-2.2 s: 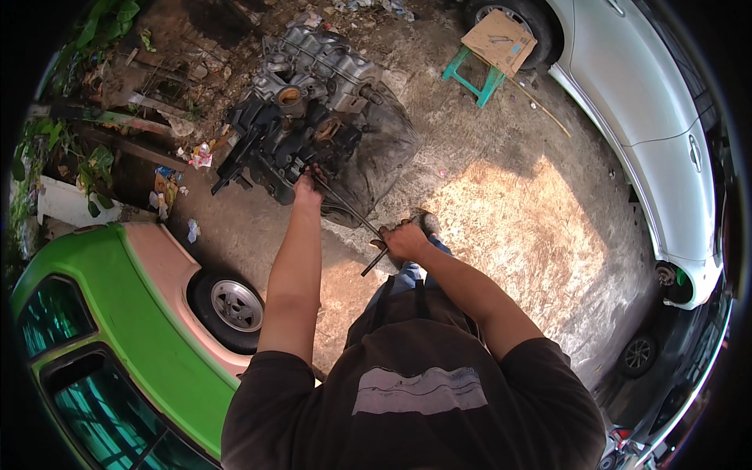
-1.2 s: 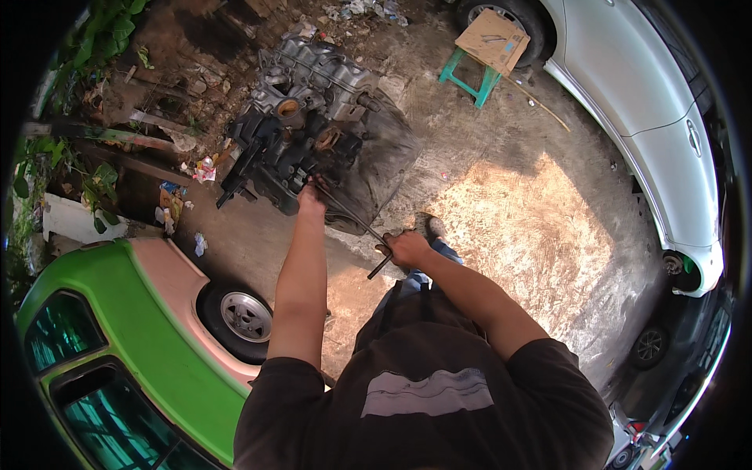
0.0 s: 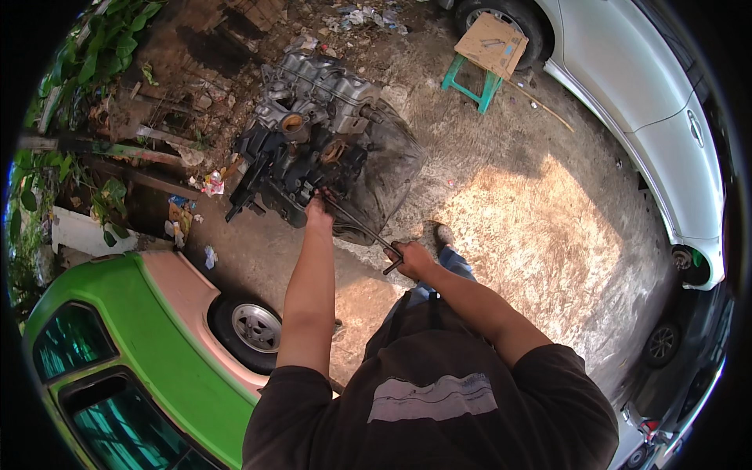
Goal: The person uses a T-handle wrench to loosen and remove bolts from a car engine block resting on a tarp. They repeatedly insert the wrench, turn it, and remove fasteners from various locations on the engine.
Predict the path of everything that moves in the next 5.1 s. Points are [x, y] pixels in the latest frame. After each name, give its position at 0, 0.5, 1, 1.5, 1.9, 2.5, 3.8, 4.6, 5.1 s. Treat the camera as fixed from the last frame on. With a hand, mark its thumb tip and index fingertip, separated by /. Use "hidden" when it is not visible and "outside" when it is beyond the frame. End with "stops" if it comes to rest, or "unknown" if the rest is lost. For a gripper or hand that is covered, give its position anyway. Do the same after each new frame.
metal T-handle wrench: [368, 230] [363, 229] [371, 216] stops
left hand: [314, 191]/[318, 188] [314, 191]/[319, 190] [325, 181]/[330, 180] [322, 184]/[325, 181] [318, 181]/[323, 179] [321, 175]/[326, 178] stops
right hand: [386, 252]/[395, 253] [384, 252]/[392, 253] [404, 246]/[406, 235] [408, 238]/[409, 228] [409, 243]/[406, 231] [399, 235]/[403, 232] [397, 231]/[399, 228] [397, 229]/[401, 231] [394, 232]/[397, 235]

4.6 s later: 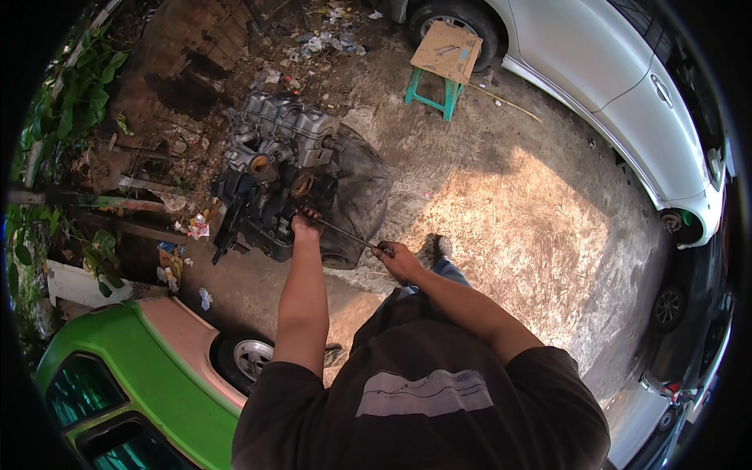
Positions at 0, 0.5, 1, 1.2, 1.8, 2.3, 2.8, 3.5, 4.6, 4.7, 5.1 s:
metal T-handle wrench: [354, 237] [351, 238] [352, 238] [354, 240] [359, 229] stops
left hand: [297, 207]/[303, 208] [296, 207]/[302, 209] [295, 208]/[303, 210] [294, 209]/[301, 211] [303, 203]/[311, 202] [313, 202]/[321, 197] [310, 207]/[319, 201] stops
right hand: [374, 250]/[379, 251] [372, 253]/[377, 255] [373, 251]/[376, 257] [374, 249]/[378, 261] [383, 248]/[388, 247] [388, 248]/[394, 244] [391, 246]/[396, 243] [388, 241]/[392, 241] stops

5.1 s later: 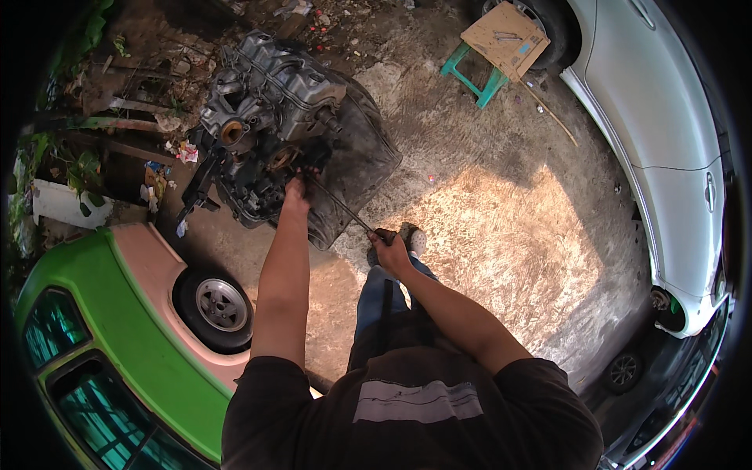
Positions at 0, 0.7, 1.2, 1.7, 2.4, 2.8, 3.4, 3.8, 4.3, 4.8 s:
metal T-handle wrench: [348, 209] [347, 210] [348, 211] [346, 209] [343, 217] [334, 238] [339, 234] [345, 224] [348, 224] [343, 216]
left hand: [295, 167]/[303, 166] [298, 167]/[304, 166] [296, 167]/[303, 167] [296, 166]/[304, 168] [294, 184]/[306, 180] [286, 206]/[296, 201] [307, 200]/[312, 199] [312, 192]/[316, 191] [308, 186]/[309, 185] [296, 179]/[302, 176]
right hand: [369, 233]/[371, 236] [370, 229]/[374, 244] [371, 231]/[368, 238] [376, 229]/[383, 242] [372, 244]/[377, 245] [356, 262]/[363, 258] [363, 264]/[366, 263] [370, 253]/[373, 253] [366, 248]/[370, 246] [364, 244]/[368, 243]

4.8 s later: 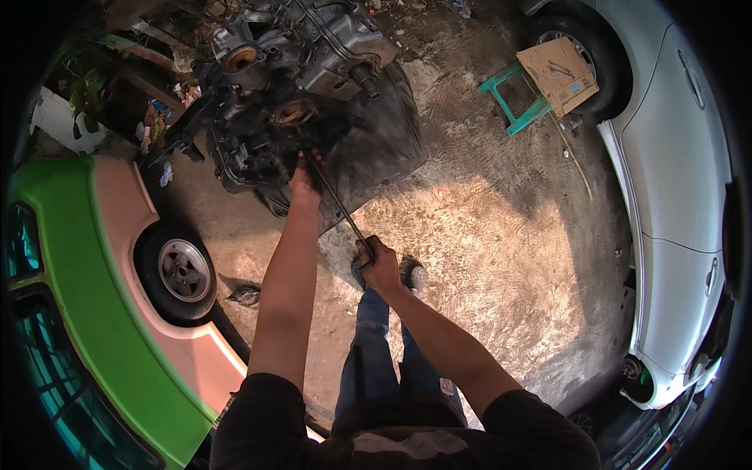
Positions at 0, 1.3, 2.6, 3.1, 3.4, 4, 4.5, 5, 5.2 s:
right hand: [359, 245]/[363, 245] [360, 245]/[359, 253] [371, 239]/[373, 252] [364, 244]/[367, 249] [361, 246]/[368, 249] [365, 243]/[369, 247] [366, 244]/[368, 249] [373, 238]/[368, 247] [374, 237]/[369, 248]

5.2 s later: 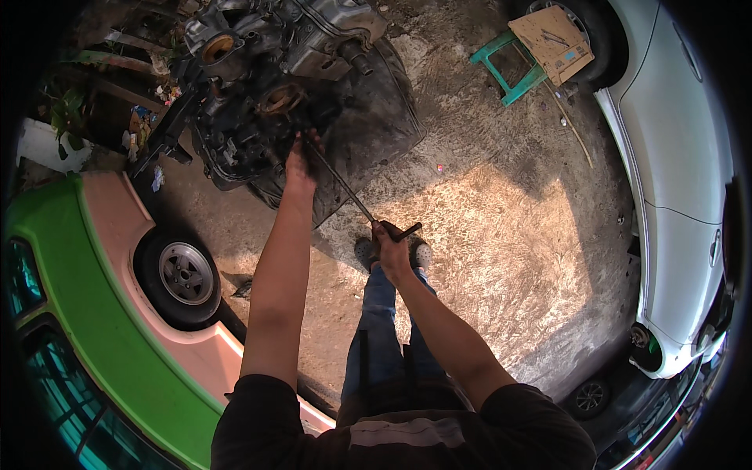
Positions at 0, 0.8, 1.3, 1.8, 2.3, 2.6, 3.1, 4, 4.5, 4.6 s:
metal T-handle wrench: [349, 190] [351, 189] [351, 187] [351, 193] [323, 197] [300, 198] [273, 157] [216, 116] [185, 131] [183, 131]
left hand: [296, 134]/[303, 131] [296, 135]/[303, 131] [300, 134]/[310, 131] [299, 137]/[314, 129] [275, 155]/[288, 143] [248, 164]/[259, 150] [231, 141]/[242, 133] [219, 94]/[234, 91] [212, 90]/[221, 91] [212, 91]/[222, 92]
right hand: [377, 221]/[373, 232] [382, 217]/[382, 231] [385, 219]/[387, 233] [382, 239]/[386, 244] [355, 245]/[367, 248] [326, 240]/[337, 235] [277, 186]/[300, 170] [189, 141]/[198, 118] [137, 165]/[145, 139] [137, 164]/[144, 140]

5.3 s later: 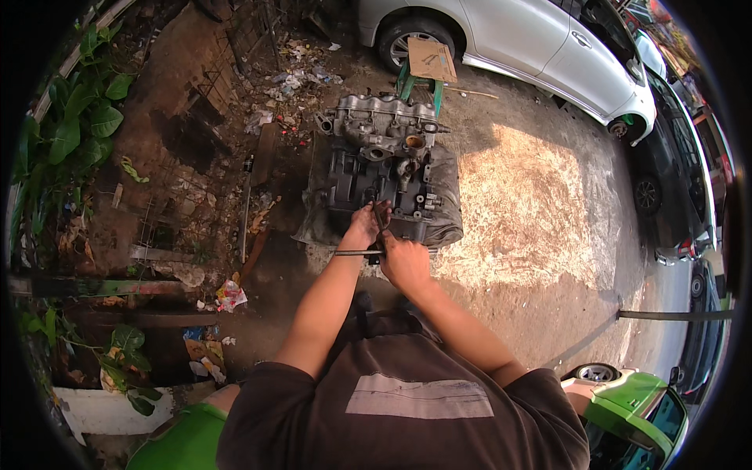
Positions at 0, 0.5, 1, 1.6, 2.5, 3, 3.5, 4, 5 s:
metal T-handle wrench: [382, 235] [373, 242] [372, 233] [369, 215] [372, 229] [368, 228] [350, 226] [359, 227] [376, 191]
left hand: [370, 200]/[383, 201] [371, 209]/[376, 213] [372, 202]/[378, 207] [334, 193]/[347, 193] [347, 234]/[351, 227] [345, 222]/[351, 218] [311, 232]/[319, 225] [327, 215]/[341, 212] [367, 200]/[372, 186]
right hand: [387, 253]/[387, 237] [379, 253]/[379, 246] [377, 244]/[378, 231] [388, 219]/[387, 208] [382, 240]/[396, 228] [375, 244]/[387, 241] [354, 242]/[356, 225] [369, 242]/[380, 228] [380, 201]/[397, 199]

